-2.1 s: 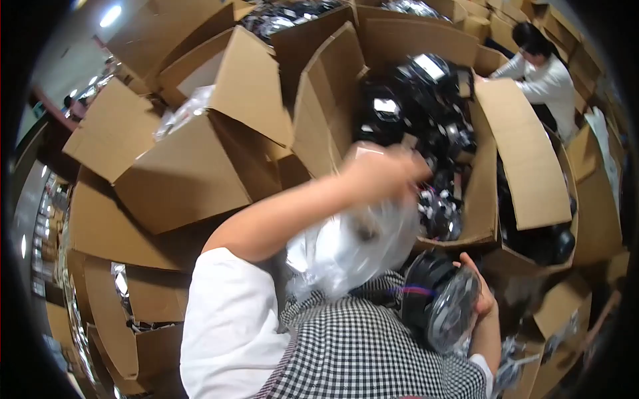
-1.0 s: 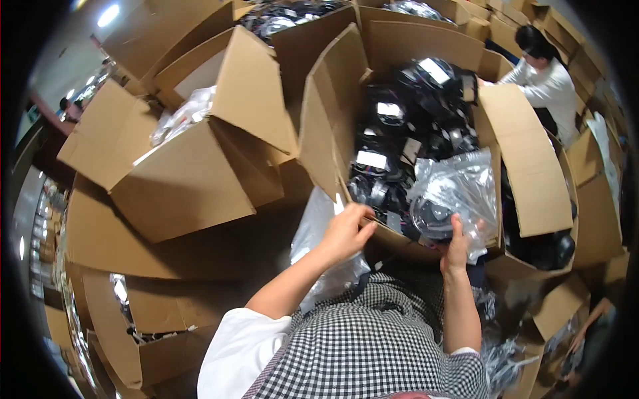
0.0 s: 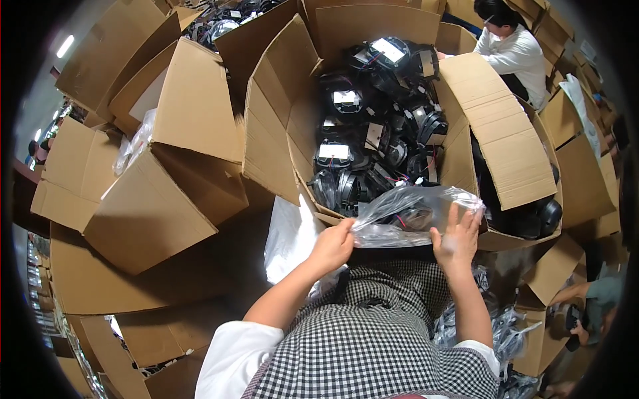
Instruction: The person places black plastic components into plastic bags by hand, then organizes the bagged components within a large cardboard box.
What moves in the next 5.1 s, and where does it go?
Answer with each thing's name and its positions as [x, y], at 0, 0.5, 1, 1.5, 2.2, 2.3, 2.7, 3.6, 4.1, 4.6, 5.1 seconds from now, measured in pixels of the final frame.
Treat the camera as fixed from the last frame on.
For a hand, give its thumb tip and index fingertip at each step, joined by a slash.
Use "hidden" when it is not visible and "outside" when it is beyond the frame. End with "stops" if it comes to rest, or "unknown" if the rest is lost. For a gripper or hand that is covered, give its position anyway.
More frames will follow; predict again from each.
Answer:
black lamp component: [411, 219] [410, 219] [390, 222] [401, 210] [409, 276] [400, 299] [512, 315] hidden hidden hidden hidden
clear plastic bag: [411, 215] [408, 218] [391, 217] [406, 213] [411, 278] [406, 299] [514, 322] hidden hidden hidden hidden
clear plastic bag: hidden hidden hidden hidden hidden hidden hidden [325, 247] [358, 264] [386, 224] [386, 211]
black lamp component: hidden hidden hidden hidden hidden hidden hidden [427, 210] [427, 210] [427, 210] [411, 192]
left hand: [357, 231]/[360, 224] [340, 221]/[344, 204] [301, 245]/[308, 230] [432, 209]/[461, 213] [383, 270]/[362, 270] [375, 271]/[364, 275] [267, 240]/[276, 248] [324, 272]/[328, 274] [283, 237]/[290, 249] [342, 171]/[348, 165] [379, 181]/[372, 187]
right hand: [440, 229]/[464, 201] [474, 243]/[481, 217] [469, 249]/[468, 237] [444, 296]/[462, 244] [473, 291]/[472, 289] [492, 299]/[492, 298] [541, 342]/[541, 341] [350, 279]/[359, 272] [426, 265]/[434, 258] [418, 184]/[416, 184] [414, 199]/[418, 191]

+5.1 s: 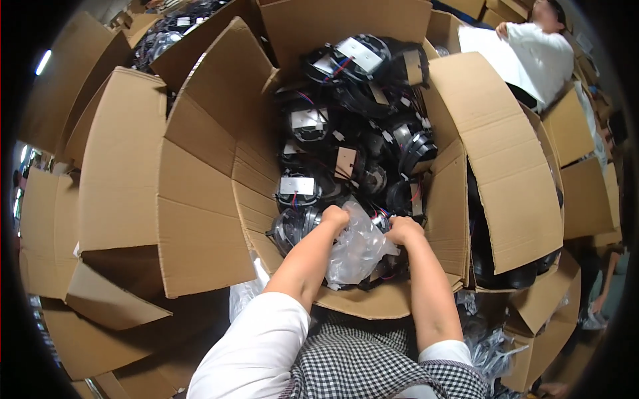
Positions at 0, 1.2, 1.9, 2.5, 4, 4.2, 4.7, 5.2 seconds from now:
clear plastic bag: [357, 244] [316, 254] [349, 283] [340, 306] outside [478, 378] [472, 380] [472, 380]
black lamp component: [384, 227] [491, 338] [362, 293] [350, 318] outside [473, 377] [469, 382] [469, 382]
left hand: [348, 210]/[341, 216] [272, 205]/[274, 198] [271, 290]/[259, 281] [241, 299]/[247, 294] [286, 330]/[287, 328] [282, 334]/[284, 332] [284, 356]/[290, 350] [268, 332]/[275, 328]
right hand: [388, 236]/[393, 221] [479, 365]/[495, 325] [379, 290]/[375, 258] [368, 359]/[376, 324] [516, 388]/[520, 375] [487, 361]/[493, 359] [454, 331]/[465, 324] [313, 352]/[311, 334]

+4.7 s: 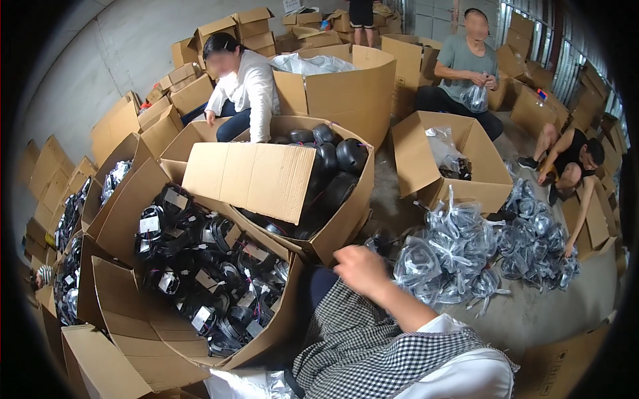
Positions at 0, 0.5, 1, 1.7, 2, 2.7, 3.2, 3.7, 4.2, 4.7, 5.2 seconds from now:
clear plastic bag: hidden [243, 377] [228, 336] [221, 350] [230, 311] [209, 262] [202, 301] [212, 317] [251, 321] [292, 379] [238, 336]
black lamp component: hidden hidden hidden [150, 232] [150, 232] [150, 232] [173, 261] [210, 249] [231, 267] [302, 341] [323, 303]
small black plastic component: hidden hidden hidden hidden hidden [227, 230] [236, 274] [276, 314] [316, 216] hidden hidden
torn plastic bag scrap: hidden hidden hidden [238, 282] [260, 282] stops
left hand: [225, 376]/[232, 374] [227, 380]/[232, 378] [191, 394]/[190, 379] [176, 386]/[183, 381] [198, 324]/[190, 318] [181, 248]/[187, 255] [171, 273]/[161, 269] [189, 260]/[180, 252] [204, 273]/[211, 287] [269, 333]/[267, 320] [192, 310]/[186, 311]
right hand: [338, 273]/[339, 261] [243, 365]/[225, 354] [242, 287]/[242, 284] [261, 293]/[257, 281] [245, 297]/[234, 293] [233, 243]/[228, 240] [256, 275]/[228, 254] [306, 311]/[267, 290] [341, 241]/[329, 214] [327, 330]/[283, 286] [371, 289]/[349, 253]

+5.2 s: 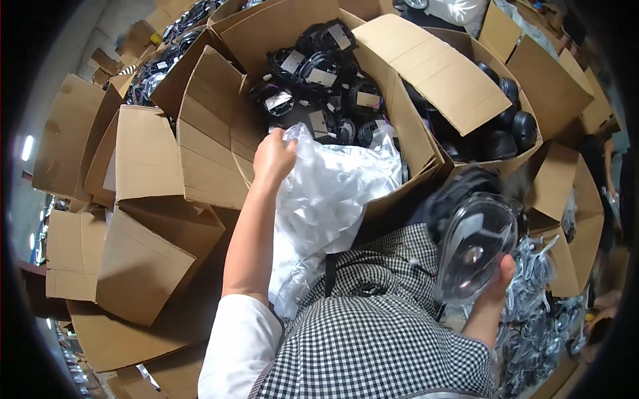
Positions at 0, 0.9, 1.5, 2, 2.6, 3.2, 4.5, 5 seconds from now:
clear plastic bag: [319, 195] [333, 177] [438, 151] [419, 246] [526, 266] hidden hidden hidden
black lamp component: [471, 237] [364, 171] [427, 151] [432, 249] [522, 266] hidden hidden hidden
clear plastic bag: hidden hidden hidden hidden [324, 211] [355, 180] [341, 150] [328, 133]
left hand: [294, 141]/[285, 138] [255, 197]/[258, 189] [327, 132]/[380, 124] [393, 194]/[369, 206] [319, 215]/[318, 206] [320, 214]/[332, 207] [300, 143]/[297, 143] [293, 123]/[282, 135]
right hand: [503, 259]/[493, 208] [367, 188]/[388, 158] [375, 215]/[385, 147] [482, 223]/[478, 205] [540, 273]/[549, 270] [380, 186]/[379, 171] [359, 122]/[351, 115] [372, 112]/[367, 107]

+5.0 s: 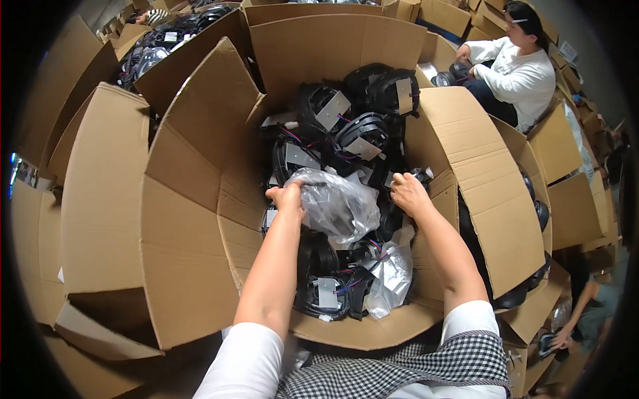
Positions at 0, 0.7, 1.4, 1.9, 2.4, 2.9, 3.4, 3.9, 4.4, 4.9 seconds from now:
clear plastic bag: [336, 204] outside [376, 329] [425, 377] outside hidden hidden [464, 396] outside outside
black lamp component: [285, 219] [337, 344] outside [396, 326] outside outside outside [459, 396] outside outside
left hand: [299, 180]/[279, 187] [311, 333]/[316, 309] [320, 274]/[319, 265] [293, 372]/[290, 354] outside/[349, 390] outside [317, 340]/[321, 344] [224, 323]/[213, 319] [199, 317]/[197, 313] [275, 393]/[267, 378]
right hand: [397, 198]/[393, 189] outside/[368, 397] outside/[412, 367] [410, 332]/[424, 296] outside/[413, 367] outside outside [464, 377]/[474, 376] [405, 360]/[418, 348] [304, 397]/[299, 359]

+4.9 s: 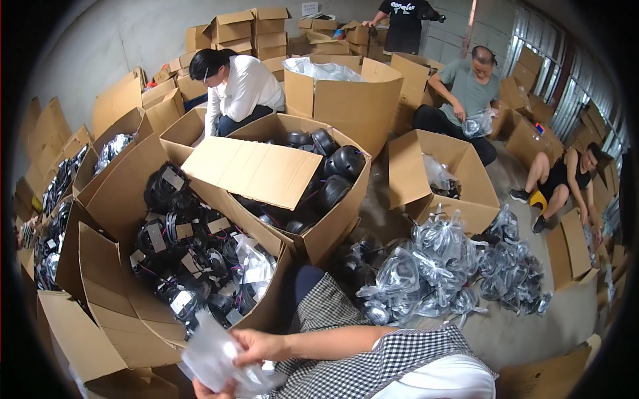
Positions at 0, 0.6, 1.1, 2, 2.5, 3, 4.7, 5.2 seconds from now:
torn clear plastic bag: [220, 357] [216, 297] [175, 294] [172, 386] [172, 386] [172, 386] [172, 386] hidden
clear plastic bag: hidden hidden hidden [240, 397] [282, 371] [322, 363] [264, 354] [247, 222]
left hand: [228, 378]/[211, 368] [229, 300]/[241, 290] [168, 334]/[169, 333] [257, 393]/[258, 391] outside [292, 384]/[292, 388] [244, 377]/[241, 370] [198, 177]/[192, 175]
right hand: [237, 363]/[217, 343] [296, 252]/[290, 242] [256, 234]/[255, 227] [263, 388]/[251, 383] [291, 318]/[288, 312] [276, 130]/[275, 120] [265, 351]/[259, 351] [270, 169]/[263, 152]

